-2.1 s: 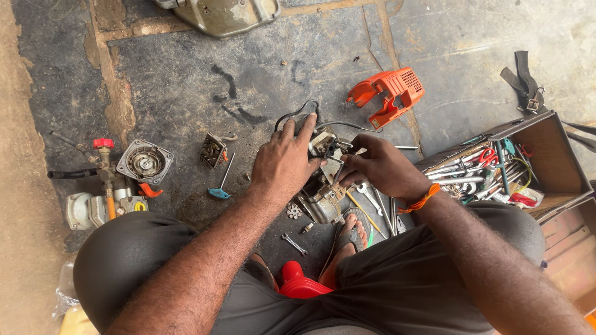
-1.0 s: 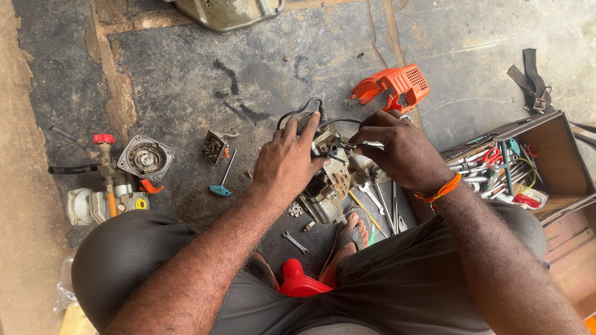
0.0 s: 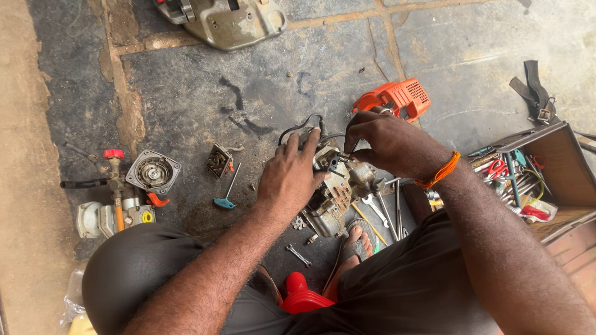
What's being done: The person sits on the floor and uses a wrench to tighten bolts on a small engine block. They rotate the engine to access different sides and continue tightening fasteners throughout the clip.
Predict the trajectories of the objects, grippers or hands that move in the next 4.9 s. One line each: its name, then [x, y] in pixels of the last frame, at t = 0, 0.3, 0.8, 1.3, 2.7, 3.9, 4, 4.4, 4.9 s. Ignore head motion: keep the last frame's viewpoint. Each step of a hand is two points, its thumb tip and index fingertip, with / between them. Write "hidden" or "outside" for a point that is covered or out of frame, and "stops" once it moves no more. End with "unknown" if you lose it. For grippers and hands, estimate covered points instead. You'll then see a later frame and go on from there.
thin L-shaped hex wrench: [348, 155] [349, 155] [348, 159] [336, 180] [344, 159] stops
right hand: [353, 158]/[350, 152] [354, 157]/[349, 148] [350, 175]/[361, 166] [340, 164]/[342, 167] [355, 164]/[349, 157] [348, 163]/[342, 156] [346, 163]/[340, 155] [346, 161]/[340, 154] [348, 167]/[347, 157]

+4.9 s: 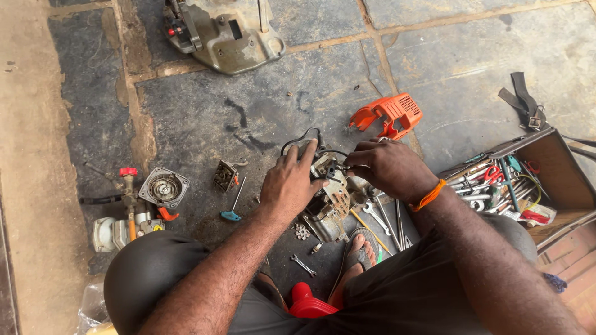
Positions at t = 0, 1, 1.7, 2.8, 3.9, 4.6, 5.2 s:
thin L-shaped hex wrench: [343, 167] [344, 169] [343, 189] [343, 167] [344, 166] [331, 185] [344, 169]
right hand: [345, 174]/[344, 165] [344, 175]/[343, 176] [345, 175]/[341, 179] [354, 171]/[346, 164] [351, 180]/[360, 166] [342, 165]/[334, 172] [350, 179]/[349, 178]

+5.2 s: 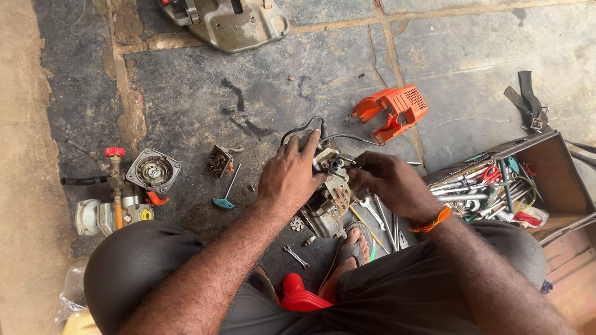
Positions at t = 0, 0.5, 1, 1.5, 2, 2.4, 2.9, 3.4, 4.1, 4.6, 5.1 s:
thin L-shaped hex wrench: [346, 163] [347, 162] [348, 161] [346, 159] [348, 160] [341, 172] [345, 185] [349, 162] stops
right hand: [353, 174]/[351, 173] [357, 170]/[351, 162] [357, 168]/[350, 160] [358, 166]/[352, 152] [353, 176]/[365, 162] [340, 164]/[351, 169] [343, 168]/[338, 176] [361, 171]/[357, 162] [358, 171]/[352, 161] [353, 171]/[350, 160] [354, 172]/[359, 159]

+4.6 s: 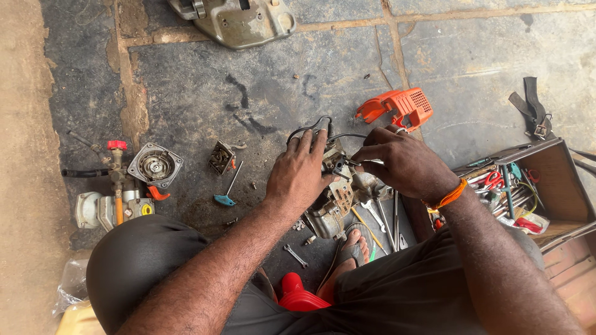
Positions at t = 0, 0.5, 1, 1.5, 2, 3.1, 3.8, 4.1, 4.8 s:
right hand: [357, 172]/[354, 161] [358, 173]/[363, 160] [353, 175]/[367, 167] [348, 160]/[357, 170] [354, 176]/[354, 170] [364, 170]/[359, 160] [362, 169]/[353, 159] [361, 165]/[353, 158] [360, 167]/[355, 152]

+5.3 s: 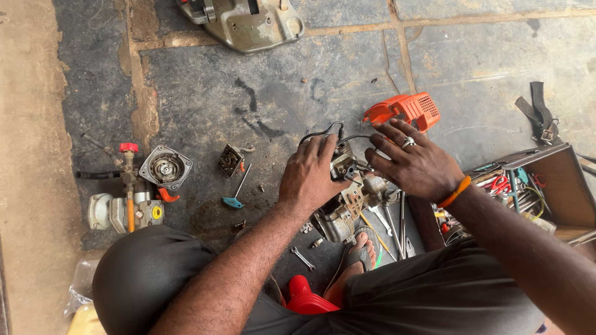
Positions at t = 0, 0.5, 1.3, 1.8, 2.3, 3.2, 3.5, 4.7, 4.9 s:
small metal engine block: [340, 190] [339, 189] [337, 190] [338, 189] [336, 190] [342, 192] [338, 176] [337, 182] [335, 184]
thin L-shaped hex wrench: [364, 170] [365, 168] [359, 169] [360, 165] [376, 171] hidden hidden [354, 176] [352, 176]
left hand: [353, 182]/[329, 133] [355, 183]/[333, 135] [346, 180]/[332, 128] [350, 181]/[331, 125] [350, 184]/[331, 125] [342, 197]/[301, 163] [340, 219]/[313, 196] [339, 159]/[321, 134] [341, 168]/[326, 153]
right hand: [380, 167]/[368, 150] [369, 172]/[376, 154] [359, 172]/[371, 174] [370, 187]/[366, 169] [384, 173]/[381, 174] [366, 143]/[358, 145] [329, 119]/[327, 121] [359, 184]/[358, 178] [355, 184]/[356, 179]

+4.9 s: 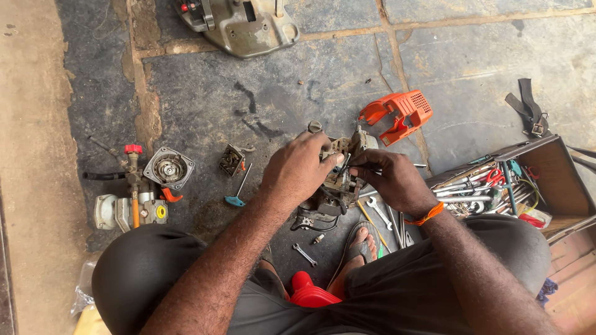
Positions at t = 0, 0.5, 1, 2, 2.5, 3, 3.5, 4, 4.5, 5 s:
thin L-shaped hex wrench: [349, 167] [348, 166] [347, 166] [347, 170] [357, 171] [335, 178] [335, 177] [328, 167] [333, 161] [353, 165]
left hand: [339, 159]/[324, 146] [336, 160]/[330, 155] [335, 160]/[329, 156] [335, 178]/[329, 160] [331, 186]/[324, 158] [322, 184]/[324, 158] [327, 190]/[315, 184] [312, 167]/[307, 163] [321, 171]/[312, 170] [338, 185]/[326, 180]
right hand: [353, 174]/[353, 170] [354, 175]/[353, 169] [353, 174]/[353, 164] [349, 175]/[349, 165] [356, 179]/[359, 167] [335, 182]/[330, 170] [339, 183]/[351, 170] [338, 179]/[343, 167] [344, 167]/[344, 158] [363, 173]/[359, 165]

